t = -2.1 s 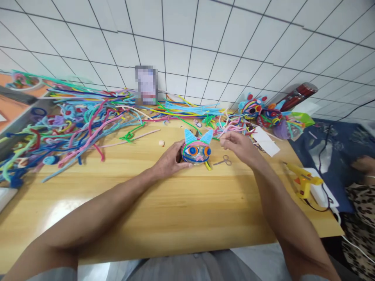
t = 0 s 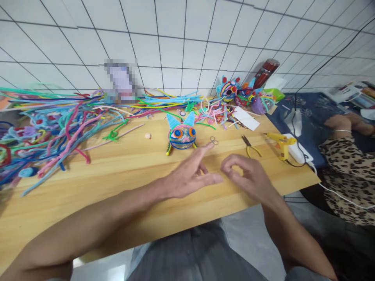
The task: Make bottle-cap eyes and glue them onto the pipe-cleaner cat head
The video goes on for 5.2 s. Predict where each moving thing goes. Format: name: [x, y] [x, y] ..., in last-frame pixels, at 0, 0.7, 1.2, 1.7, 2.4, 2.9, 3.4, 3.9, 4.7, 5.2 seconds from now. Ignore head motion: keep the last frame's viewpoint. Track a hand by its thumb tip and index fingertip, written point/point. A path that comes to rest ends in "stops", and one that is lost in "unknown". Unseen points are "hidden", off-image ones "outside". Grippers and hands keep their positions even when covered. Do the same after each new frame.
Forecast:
left hand: [221, 178]/[217, 147] [217, 177]/[197, 185] [203, 178]/[193, 186] [205, 187]/[195, 210] [202, 183]/[189, 211] [193, 166]/[192, 181] [200, 180]/[189, 190] [201, 181]/[190, 192] [206, 193]/[195, 206] [209, 208]/[191, 214]
right hand: [223, 168]/[227, 175] [241, 169]/[232, 162] [261, 162]/[260, 167] [182, 277]/[163, 243] [219, 168]/[226, 177] [253, 129]/[255, 135] [213, 129]/[215, 131] [242, 123]/[247, 123] [213, 170]/[210, 165] [196, 132]/[198, 131]

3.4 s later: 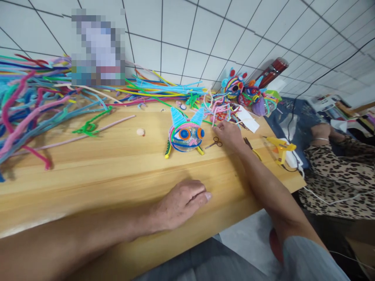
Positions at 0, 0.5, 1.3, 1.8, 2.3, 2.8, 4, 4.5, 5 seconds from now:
left hand: [210, 193]/[196, 204] [210, 194]/[197, 206] [217, 210]/[204, 225] [222, 229]/[199, 236] [217, 217]/[197, 224] [215, 218]/[196, 222] [226, 217]/[199, 229] [192, 163]/[213, 189] [195, 172]/[222, 189]
right hand: [215, 128]/[217, 130] [250, 125]/[256, 126] [230, 184]/[226, 178] [201, 132]/[202, 130] [238, 122]/[240, 122] [215, 123]/[218, 127] [218, 223]/[194, 181] [216, 199]/[211, 176] [206, 187]/[207, 184]

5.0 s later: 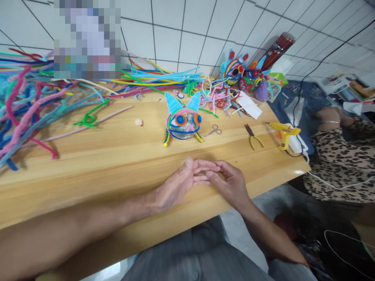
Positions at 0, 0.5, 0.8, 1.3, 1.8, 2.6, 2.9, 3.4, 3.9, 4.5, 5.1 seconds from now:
left hand: [190, 154]/[219, 171] [206, 165]/[208, 169] [206, 171]/[205, 167] [210, 176]/[205, 182] [213, 179]/[211, 179] [208, 162]/[201, 174] [205, 169]/[203, 173] [208, 178]/[207, 185] [180, 206]/[174, 212] [180, 197]/[174, 204] [177, 183]/[178, 187]
right hand: [204, 172]/[206, 169] [226, 162]/[221, 158] [219, 168]/[212, 156] [206, 176]/[204, 155] [205, 180]/[203, 156] [197, 191]/[206, 157] [206, 188]/[216, 154] [247, 151]/[248, 140] [236, 158]/[236, 149] [237, 159]/[236, 150] [263, 173]/[234, 161]

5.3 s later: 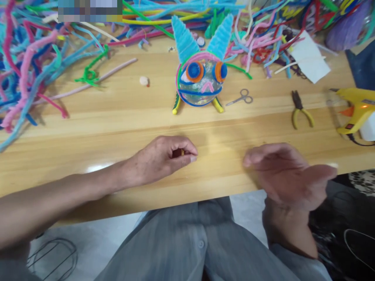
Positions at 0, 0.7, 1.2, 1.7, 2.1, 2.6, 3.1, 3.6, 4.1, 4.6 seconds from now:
left hand: [194, 157]/[193, 160] [221, 205]/[236, 189] [192, 146]/[190, 152] [189, 175]/[183, 182] [177, 131]/[174, 132] [167, 123]/[166, 127] [163, 125]/[172, 128] [163, 119]/[165, 123] [171, 119]/[165, 124] [187, 130]/[176, 138]
right hand: [334, 177]/[264, 154] [183, 206]/[182, 192] [203, 193]/[204, 177] [209, 179]/[208, 171] [210, 178]/[209, 170] [207, 176]/[208, 168] [198, 169]/[199, 164] [200, 165]/[200, 163] [202, 159]/[201, 159] [247, 134]/[243, 137]

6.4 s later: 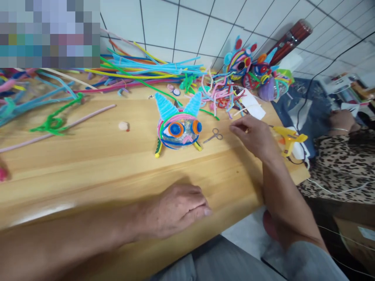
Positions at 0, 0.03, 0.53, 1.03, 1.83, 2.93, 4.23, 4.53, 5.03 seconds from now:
small metal scissors: [213, 136] [213, 136] [213, 136] [213, 136] [216, 135] [212, 176] [210, 183] [205, 175] [202, 172]
left hand: [212, 211]/[204, 218] [212, 211]/[203, 217] [213, 210]/[200, 219] [212, 215]/[199, 219] [211, 211]/[198, 218] [210, 197]/[205, 201] [209, 203]/[202, 208] [203, 187]/[200, 200] [198, 187]/[199, 202]

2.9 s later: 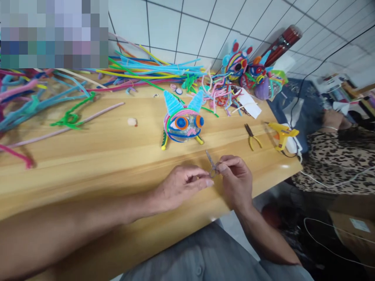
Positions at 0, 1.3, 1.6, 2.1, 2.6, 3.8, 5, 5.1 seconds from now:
small metal scissors: [213, 165] [211, 170] [206, 164] [204, 161] [205, 160] [205, 160] [185, 159] [185, 161]
left hand: [211, 182]/[207, 186] [211, 186]/[205, 192] [205, 173]/[203, 186] [200, 174]/[202, 187] [202, 174]/[198, 187] [202, 171]/[197, 182] [186, 172]/[180, 184] [187, 174]/[181, 186]
right hand: [218, 165]/[222, 166] [209, 172]/[211, 176] [211, 162]/[212, 169] [203, 159]/[207, 167] [206, 166]/[206, 170] [201, 167]/[202, 172] [201, 156]/[201, 156] [206, 149]/[206, 150]

